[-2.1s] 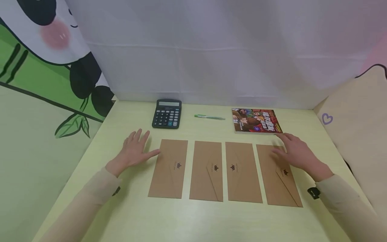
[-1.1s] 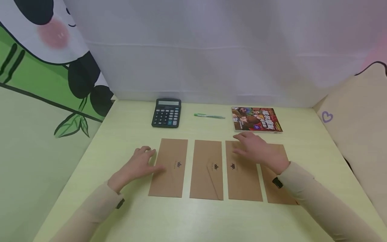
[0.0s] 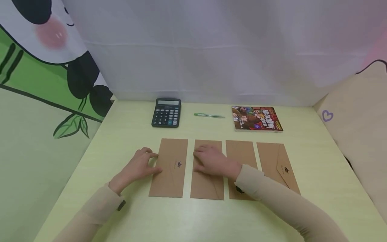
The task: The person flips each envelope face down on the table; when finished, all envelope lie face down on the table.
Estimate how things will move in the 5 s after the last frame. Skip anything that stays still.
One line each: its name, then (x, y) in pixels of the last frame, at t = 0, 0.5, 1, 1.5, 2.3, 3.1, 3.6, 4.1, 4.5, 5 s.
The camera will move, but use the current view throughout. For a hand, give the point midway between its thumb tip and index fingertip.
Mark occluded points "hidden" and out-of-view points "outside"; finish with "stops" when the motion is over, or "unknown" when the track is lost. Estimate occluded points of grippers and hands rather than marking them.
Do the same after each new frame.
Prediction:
left hand: (155, 162) (155, 162) (155, 162) (155, 160) (155, 163) (153, 161) (152, 159) (153, 155) (156, 153) (162, 149)
right hand: (188, 160) (181, 164) (181, 164) (181, 164) (181, 164) (181, 165) (180, 164) (178, 164) (175, 164) (170, 160)

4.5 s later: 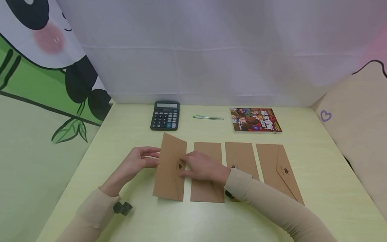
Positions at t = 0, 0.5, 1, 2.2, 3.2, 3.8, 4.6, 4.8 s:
left hand: (155, 155) (161, 152) (167, 154) (168, 157) (156, 162) (154, 166) (155, 164) (160, 162)
right hand: (174, 167) (169, 163) (168, 158) (171, 150) (180, 158) (179, 163) (179, 162) (182, 160)

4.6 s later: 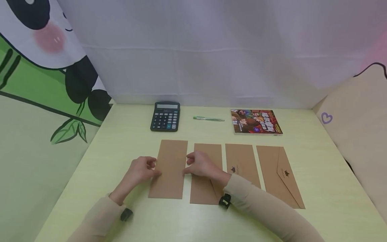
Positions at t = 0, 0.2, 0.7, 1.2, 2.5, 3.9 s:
left hand: (154, 166) (160, 163) (179, 164) (186, 166) (189, 168) (188, 168)
right hand: (179, 164) (182, 161) (200, 159) (212, 161) (213, 166) (212, 167)

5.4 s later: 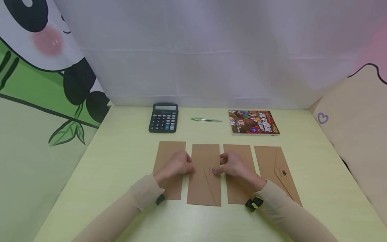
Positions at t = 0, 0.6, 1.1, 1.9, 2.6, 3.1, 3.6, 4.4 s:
brown paper envelope: (205, 174) (206, 170) (205, 169) (206, 163) (204, 160) (203, 161) (204, 162) (206, 165)
left hand: (188, 168) (196, 162) (201, 159) (203, 152) (199, 146) (194, 147) (190, 151) (188, 160)
right hand: (211, 164) (215, 158) (210, 158) (201, 163) (199, 159) (201, 161) (206, 163) (210, 164)

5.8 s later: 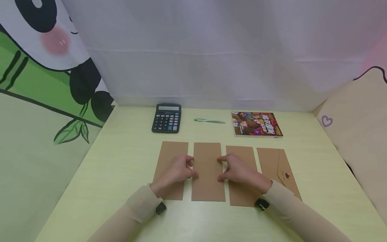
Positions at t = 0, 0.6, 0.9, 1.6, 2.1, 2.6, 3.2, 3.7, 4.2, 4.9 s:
brown paper envelope: (243, 175) (243, 175) (243, 175) (243, 175) (243, 175) (243, 175) (245, 174) (248, 172) (247, 171) (243, 166)
left hand: (192, 166) (204, 161) (212, 163) (223, 171) (221, 175) (223, 179) (225, 180) (229, 179) (240, 172) (241, 166)
right hand: (212, 168) (225, 165) (235, 164) (245, 167) (246, 166) (248, 164) (249, 162) (252, 157) (245, 165) (239, 168)

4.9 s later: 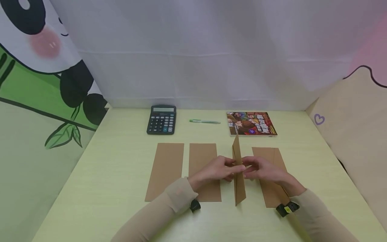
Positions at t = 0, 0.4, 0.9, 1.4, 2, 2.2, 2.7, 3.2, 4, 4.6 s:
left hand: (237, 166) (235, 163) (229, 161) (223, 159) (220, 166) (219, 166) (219, 166) (219, 166) (235, 163) (253, 179)
right hand: (234, 168) (233, 167) (235, 167) (238, 167) (239, 168) (239, 169) (239, 169) (239, 170) (251, 166) (273, 169)

